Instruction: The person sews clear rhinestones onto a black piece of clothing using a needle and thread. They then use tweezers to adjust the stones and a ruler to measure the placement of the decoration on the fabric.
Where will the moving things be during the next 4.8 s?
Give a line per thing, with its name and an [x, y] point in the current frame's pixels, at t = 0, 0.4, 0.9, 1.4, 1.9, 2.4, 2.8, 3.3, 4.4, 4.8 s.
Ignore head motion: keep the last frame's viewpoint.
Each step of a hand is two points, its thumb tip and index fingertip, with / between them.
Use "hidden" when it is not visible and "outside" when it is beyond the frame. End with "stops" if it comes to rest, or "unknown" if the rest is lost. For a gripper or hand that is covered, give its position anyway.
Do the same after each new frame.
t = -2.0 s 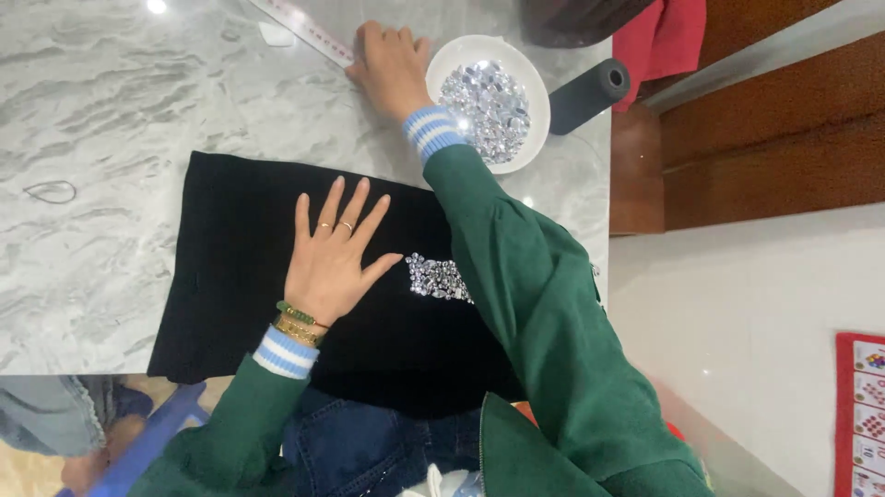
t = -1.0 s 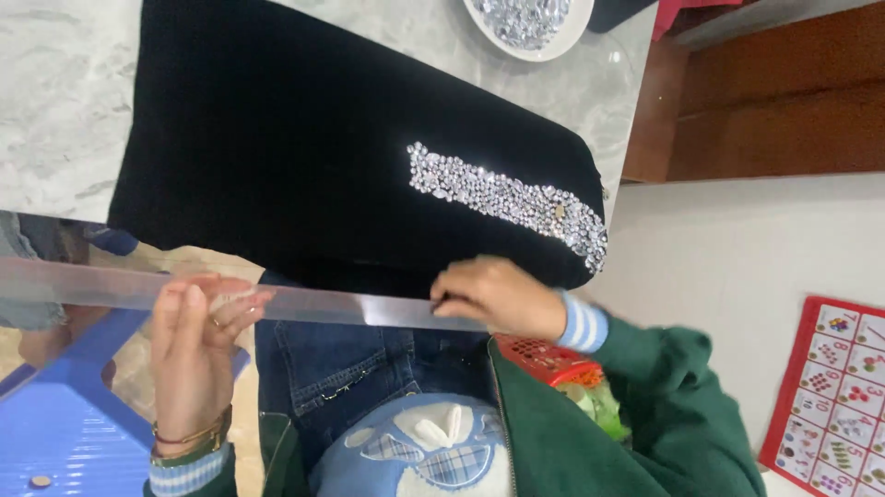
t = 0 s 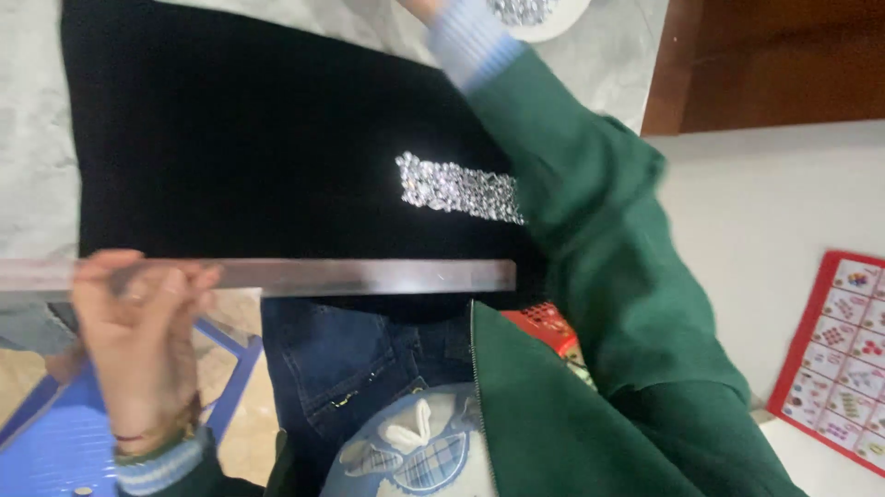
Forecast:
clear plastic ruler: [187, 276] [158, 227] [152, 214] [150, 208] [148, 205] [152, 232] [125, 162] [120, 140] [111, 135] [108, 136]
white tailor's chalk: hidden [468, 200] [424, 206] [411, 203] [361, 199] [480, 186] [448, 159] [420, 148] [378, 150] [323, 143]
left hand: [177, 273]/[135, 252] [122, 219]/[104, 206] [107, 206]/[113, 195] [112, 193]/[115, 193] [130, 186]/[72, 193] [107, 212]/[69, 199] [75, 151]/[101, 148] [74, 126]/[80, 117] [80, 122]/[90, 129] [80, 115]/[10, 103]

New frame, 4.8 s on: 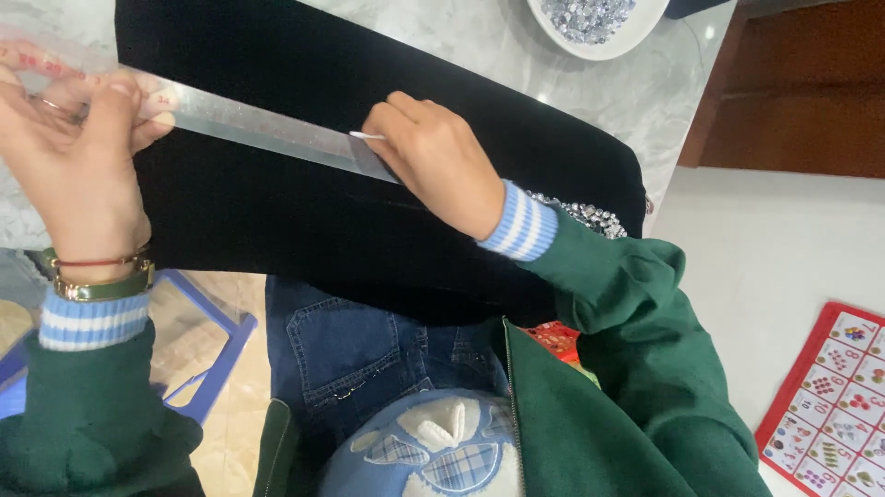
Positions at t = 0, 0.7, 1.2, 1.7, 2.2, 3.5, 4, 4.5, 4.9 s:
clear plastic ruler: [152, 99] [127, 184] [117, 117] [120, 116] [128, 116] [277, 138] hidden hidden hidden
white tailor's chalk: [368, 135] [518, 174] [397, 149] [380, 147] [459, 156] [482, 256] hidden hidden hidden
left hand: [123, 74]/[54, 51] [72, 166]/[90, 165] [73, 94]/[10, 83] [92, 88]/outside [84, 98]/[9, 77] [327, 325]/[316, 290] [461, 255]/[458, 193] [454, 251]/[454, 205] [454, 207]/[441, 202]
right hand: [374, 138]/[377, 142] [517, 172]/[521, 178] [400, 150]/[406, 158] [380, 144]/[387, 155] [464, 159]/[469, 169] [487, 259]/[490, 250] unknown

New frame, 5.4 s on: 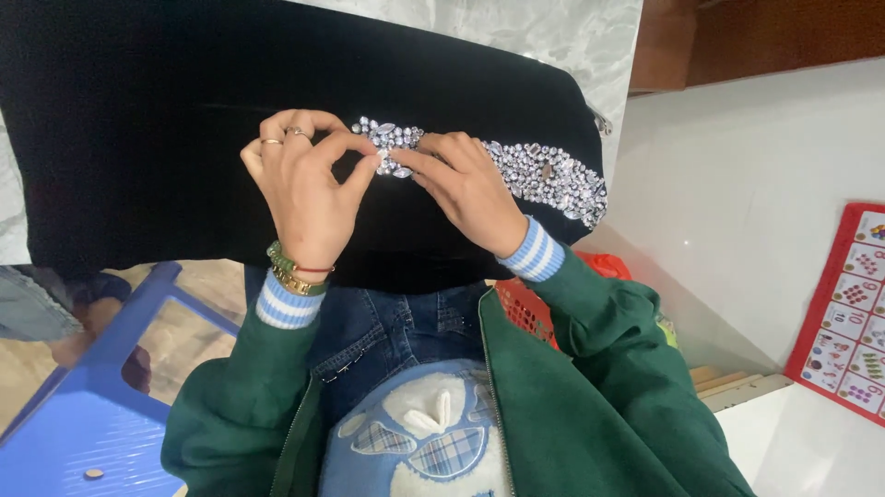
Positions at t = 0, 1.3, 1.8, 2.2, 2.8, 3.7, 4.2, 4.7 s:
black garment with rhinestones: [307, 141] [307, 141] [307, 141] [307, 141] [317, 142] [335, 169] [325, 138] [236, 151]
left hand: [373, 151]/[365, 159] [365, 152]/[360, 156] [377, 189]/[376, 159] [374, 217]/[371, 177] [273, 275]/[261, 261] [205, 84]/[138, 38] [216, 334]/[218, 275] [225, 300]/[202, 263]
right hand: [416, 172]/[396, 157] [409, 187]/[387, 153] [410, 188]/[388, 160] [445, 195]/[430, 166] [570, 226]/[619, 195] [603, 227]/[618, 211] unknown

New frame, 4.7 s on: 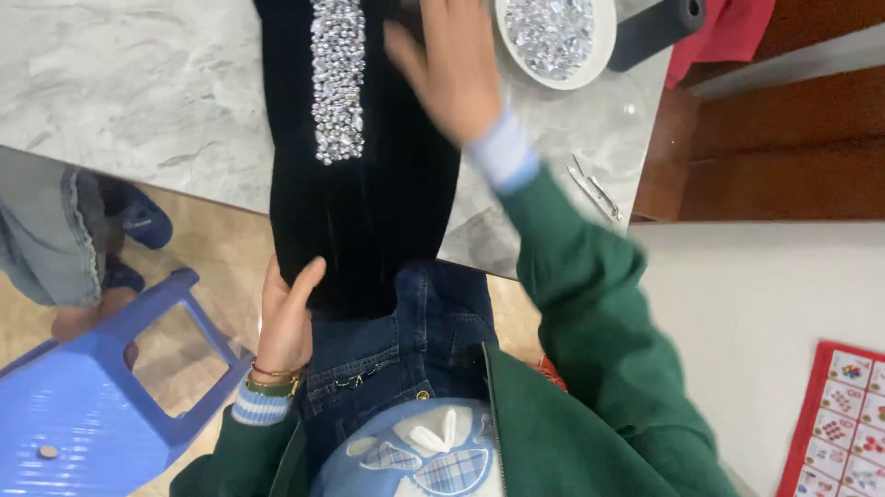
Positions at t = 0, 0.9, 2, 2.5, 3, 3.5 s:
black garment with rhinestones: [357, 159] [401, 203] stops
left hand: [319, 258]/[305, 230] [335, 287]/[287, 274] [394, 238]/[380, 188] [340, 357]/[334, 344] [393, 344]/[401, 335] [386, 337]/[394, 331]

